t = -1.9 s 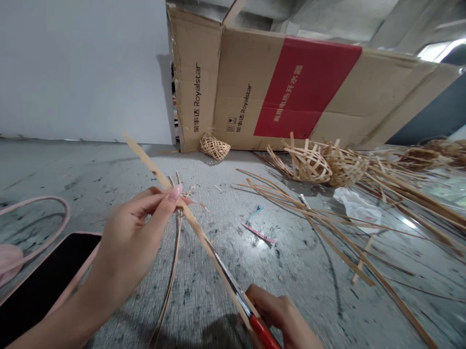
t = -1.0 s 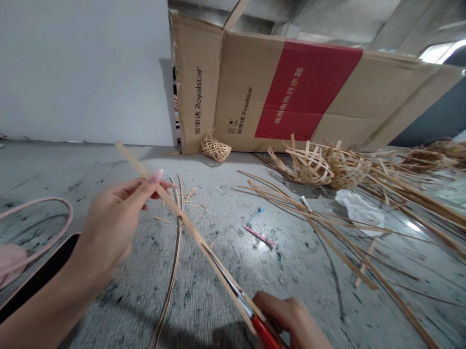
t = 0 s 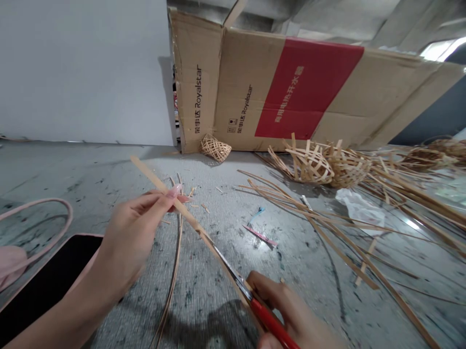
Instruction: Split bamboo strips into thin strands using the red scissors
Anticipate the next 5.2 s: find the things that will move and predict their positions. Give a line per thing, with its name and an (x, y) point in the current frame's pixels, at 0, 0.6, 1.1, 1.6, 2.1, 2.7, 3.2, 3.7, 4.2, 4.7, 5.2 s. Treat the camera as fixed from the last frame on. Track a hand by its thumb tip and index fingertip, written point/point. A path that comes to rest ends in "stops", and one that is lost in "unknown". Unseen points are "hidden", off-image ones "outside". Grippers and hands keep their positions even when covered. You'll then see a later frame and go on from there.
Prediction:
red-handled scissors: (251, 302) (247, 298) (246, 295) (247, 290) (246, 294) (242, 293) (243, 291) (244, 287) (236, 288) (235, 284) (244, 281)
flat bamboo strip: (198, 229) (197, 230) (198, 230) (206, 238) (207, 241) (206, 244) (206, 245) (206, 248) (205, 249) (207, 251) (213, 251)
left hand: (179, 189)/(184, 197) (178, 188)/(183, 196) (179, 186)/(183, 196) (188, 198)/(195, 209) (191, 199)/(197, 209) (193, 200)/(196, 211) (188, 193)/(193, 205) (185, 194)/(188, 203) (184, 193)/(188, 202) (189, 195)/(189, 209) (178, 185)/(183, 191)
right hand: (252, 341)/(252, 322) (220, 345)/(259, 315) outside/(262, 313) (239, 346)/(245, 309) outside/(259, 311) (228, 344)/(252, 312) (225, 339)/(252, 306) (241, 325)/(239, 306) (224, 333)/(242, 304) (212, 318)/(246, 300) (235, 307)/(252, 299)

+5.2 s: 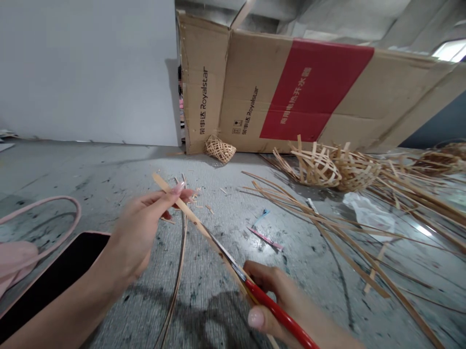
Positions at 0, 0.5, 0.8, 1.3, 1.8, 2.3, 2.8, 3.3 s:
red-handled scissors: (250, 285) (249, 285) (245, 286) (249, 287) (248, 284) (249, 294) (250, 291) (249, 289)
flat bamboo strip: (220, 253) (221, 258) (222, 260) (224, 261) (226, 264) (223, 267) (229, 271) (229, 274)
left hand: (185, 186)/(190, 192) (196, 193)/(200, 199) (197, 195)/(201, 201) (186, 185)/(192, 191) (195, 189)/(200, 199) (201, 195)/(204, 207) (206, 197)/(211, 211) (204, 202)/(211, 211)
right hand: (243, 311)/(258, 303) (238, 312)/(256, 301) (227, 312)/(250, 303) (227, 319)/(259, 306) (242, 310)/(254, 298) (241, 333)/(262, 309) (244, 329)/(254, 309) (249, 326)/(255, 310)

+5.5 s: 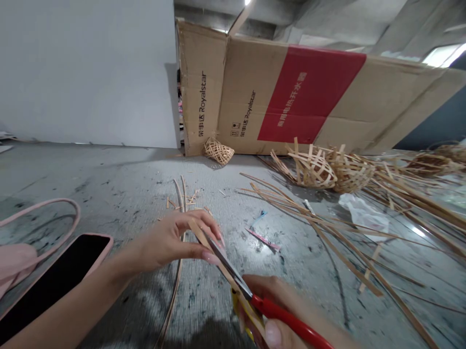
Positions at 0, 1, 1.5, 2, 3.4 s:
red-handled scissors: (260, 304) (255, 313) (249, 307) hidden (248, 318)
flat bamboo strip: (232, 281) (228, 289) (226, 290) (226, 288) (226, 296)
left hand: (219, 260)/(220, 253) (216, 270)/(221, 259) (222, 272)/(222, 266) (216, 269)/(216, 261) (217, 291)/(224, 275)
right hand: (261, 332)/(253, 329) outside/(264, 329) outside/(239, 326) unknown

